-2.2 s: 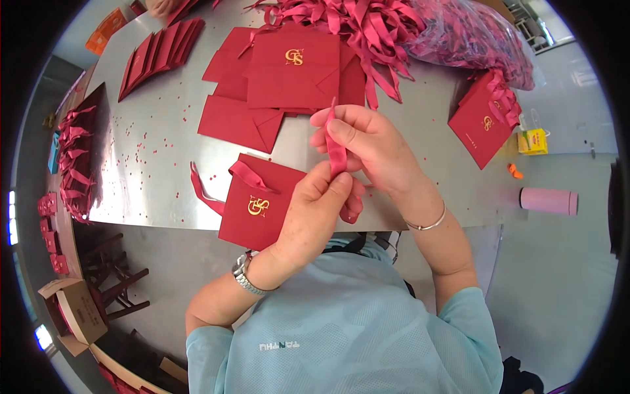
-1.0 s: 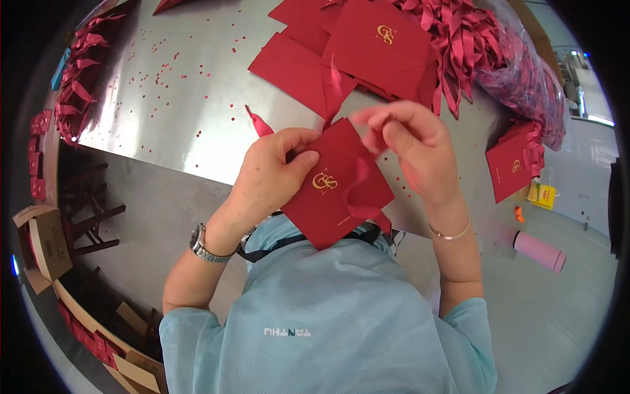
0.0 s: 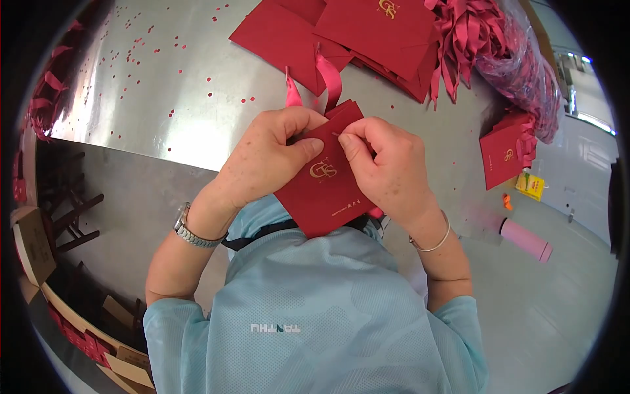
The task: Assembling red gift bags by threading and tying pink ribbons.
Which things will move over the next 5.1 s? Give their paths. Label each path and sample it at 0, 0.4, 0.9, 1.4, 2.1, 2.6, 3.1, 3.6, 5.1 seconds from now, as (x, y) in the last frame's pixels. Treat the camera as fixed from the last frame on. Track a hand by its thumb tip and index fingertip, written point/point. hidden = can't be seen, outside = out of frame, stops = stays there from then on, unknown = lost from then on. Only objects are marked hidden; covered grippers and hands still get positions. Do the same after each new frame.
red gift bag with gold logo: (327, 175) (322, 190) (321, 190) (331, 195) (322, 183) (348, 170) (336, 139) (324, 141) (346, 176)
pink satin ribbon: (375, 212) (372, 206) (368, 199) (352, 151) (342, 140) (362, 140) (364, 136) (383, 147) (327, 114)
left hand: (319, 144)/(329, 134) (320, 142)/(330, 125) (319, 134)/(335, 131) (321, 134)/(322, 131) (270, 98)/(271, 90) (295, 147)/(292, 135) (290, 111)/(284, 98) (271, 111)/(263, 99) (303, 163)/(318, 149)
right hand: (344, 136)/(353, 139) (341, 134)/(349, 133) (335, 149)/(349, 127) (342, 168)/(359, 138) (354, 156)/(345, 112) (376, 157)/(381, 109) (400, 202)/(391, 163) (437, 211)/(428, 182) (364, 126)/(369, 118)

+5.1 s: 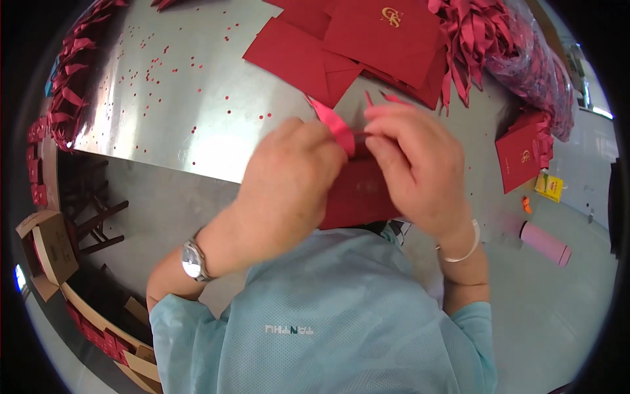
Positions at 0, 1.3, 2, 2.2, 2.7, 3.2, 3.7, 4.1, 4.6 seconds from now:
red gift bag with gold logo: (356, 187) (346, 194) (341, 184) (339, 184) (335, 182) (345, 171) (341, 176) (346, 182) (353, 155)
pink satin ribbon: (338, 128) (374, 152) (356, 153) (354, 151) (350, 151) (343, 151) (347, 153) (356, 159) (369, 144)
left hand: (319, 174)/(332, 161) (307, 187)/(318, 179) (307, 177)/(313, 170) (306, 180)/(314, 170) (306, 180)/(310, 169) (314, 169)/(320, 162) (298, 175)/(320, 164) (304, 168)/(316, 162) (291, 159)/(298, 157)
right hand: (372, 139)/(376, 131) (345, 194)/(352, 190) (334, 178)/(338, 176) (331, 173)/(342, 175) (335, 175)/(347, 181) (331, 182)/(338, 185) (322, 181)/(335, 174) (323, 194)/(338, 175) (349, 200)/(355, 151)

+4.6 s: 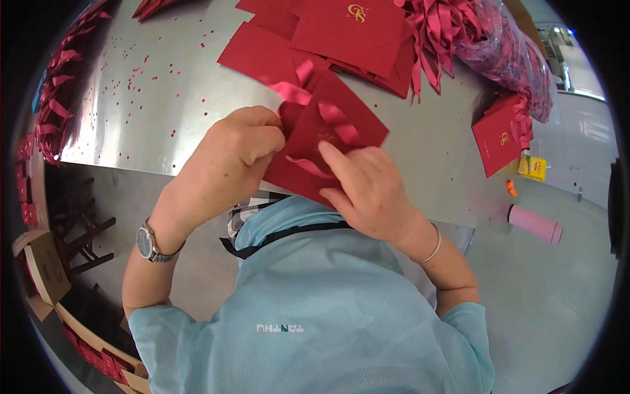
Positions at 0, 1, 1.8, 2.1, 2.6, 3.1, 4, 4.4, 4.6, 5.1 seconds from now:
red gift bag with gold logo: (325, 140) (316, 143) (314, 145) (316, 156) (493, 134) (501, 124) stops
pink satin ribbon: (337, 123) (305, 125) (283, 127) (309, 144) (515, 127) (521, 117) (523, 125) stops
red gift bag with gold logo: (350, 29) (350, 29) (350, 29) (350, 29) (350, 29) (350, 29) (353, 25) (342, 103) (343, 136) (340, 161)
left hand: (268, 153)/(274, 150) (261, 100)/(271, 88) (261, 174)/(247, 166) (248, 179)/(238, 163) (314, 146)/(311, 120) (279, 147)/(282, 130) (287, 109)/(292, 93) (290, 100)/(294, 57) (324, 112)/(330, 77) (323, 138)/(329, 121)
right hand: (329, 192)/(329, 139) (326, 190)/(347, 133) (325, 190)/(339, 139) (345, 172)/(387, 116) (496, 153)/(499, 155) (501, 137)/(513, 146) (380, 68)/(402, 52) (374, 125)/(391, 92) (362, 160)/(375, 128) (415, 109)/(415, 103)

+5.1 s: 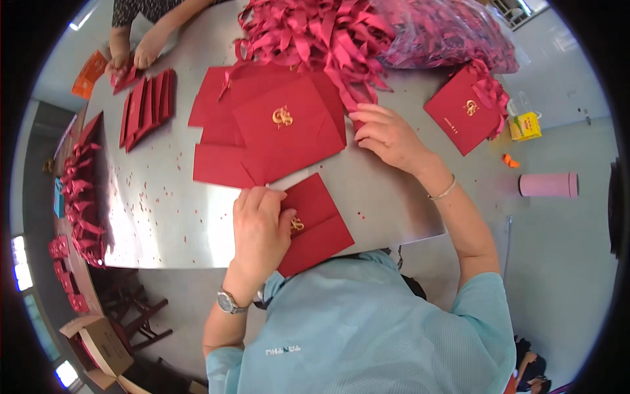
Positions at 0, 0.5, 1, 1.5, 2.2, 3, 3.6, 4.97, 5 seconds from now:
red gift bag with gold logo: (305, 226) (293, 240) (299, 248) (294, 244) (287, 251) (279, 249) (293, 253) (302, 252) (301, 249)
pink satin ribbon: (354, 113) (369, 189) (366, 157) (367, 164) (353, 205) (338, 202) (365, 197) (374, 193) (372, 191)
left hand: (287, 212)/(283, 199) (286, 232)/(278, 221) (304, 256)/(301, 248) (290, 228)/(296, 222) (283, 228)/(292, 222) (275, 227)/(284, 219) (288, 219)/(290, 214) (279, 208)/(280, 211) (273, 205)/(278, 209)
right hand: (364, 145)/(361, 139) (317, 222)/(313, 217) (302, 216)/(305, 212) (289, 175)/(291, 173) (303, 232)/(308, 229) (289, 221)/(301, 222) (296, 216)/(304, 213) (293, 227)/(301, 209) (296, 225)/(303, 208)

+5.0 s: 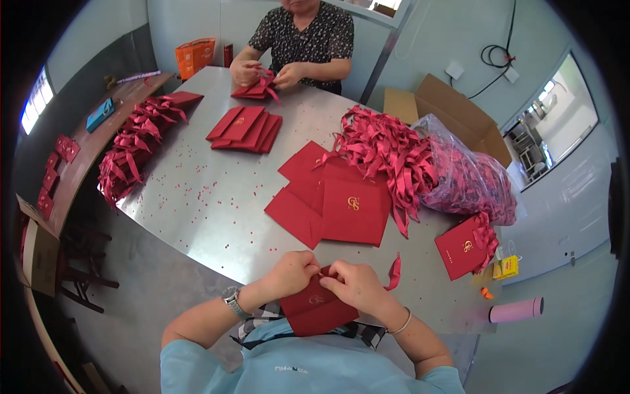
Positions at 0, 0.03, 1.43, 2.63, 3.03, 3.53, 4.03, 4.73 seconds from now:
red gift bag with gold logo: (319, 303) (319, 301) (322, 302) (322, 304) (332, 313) (342, 307) (328, 315) (315, 284)
pink satin ribbon: (394, 276) (392, 274) (340, 271) (343, 279) (390, 275) (365, 310) (366, 315) (346, 268)
left hand: (315, 265)/(313, 269) (312, 262)/(312, 267) (282, 214)/(282, 180) (299, 290)/(297, 285) (310, 302)/(311, 296) (311, 331)/(314, 325) (321, 307)/(318, 300) (279, 274)/(283, 270)
right hand: (322, 283)/(331, 274) (324, 282)/(333, 274) (333, 277)/(339, 270) (332, 283)/(338, 275) (325, 282)/(321, 272) (328, 275)/(324, 273) (314, 269)/(310, 269) (358, 288)/(354, 286)

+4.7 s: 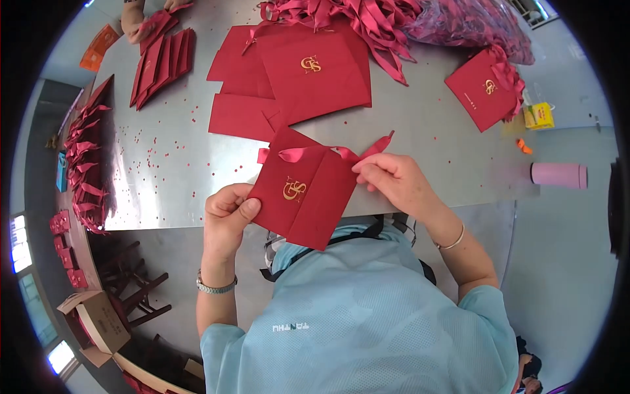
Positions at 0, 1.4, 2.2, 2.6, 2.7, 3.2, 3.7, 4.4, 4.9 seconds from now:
red gift bag with gold logo: (303, 190) (301, 197) (296, 199) (298, 198) (298, 197) (299, 200) (303, 202) (313, 211) (324, 203)
pink satin ribbon: (337, 152) (300, 177) (307, 164) (311, 165) (312, 162) (308, 168) (315, 177) (278, 194) (317, 175)
left hand: (255, 199)/(259, 191) (268, 210)/(273, 200) (265, 215)/(268, 202) (267, 210)/(270, 197) (267, 209)/(270, 196) (260, 206)/(270, 197) (268, 217)/(274, 211) (206, 177)/(207, 168) (293, 185)/(296, 171)
right hand: (362, 173)/(356, 171) (305, 227)/(293, 219) (278, 204)/(286, 199) (277, 202)/(282, 202) (277, 201)/(281, 199) (272, 217)/(276, 193) (276, 230)/(284, 211) (306, 181)/(306, 181) (304, 145)/(319, 144)

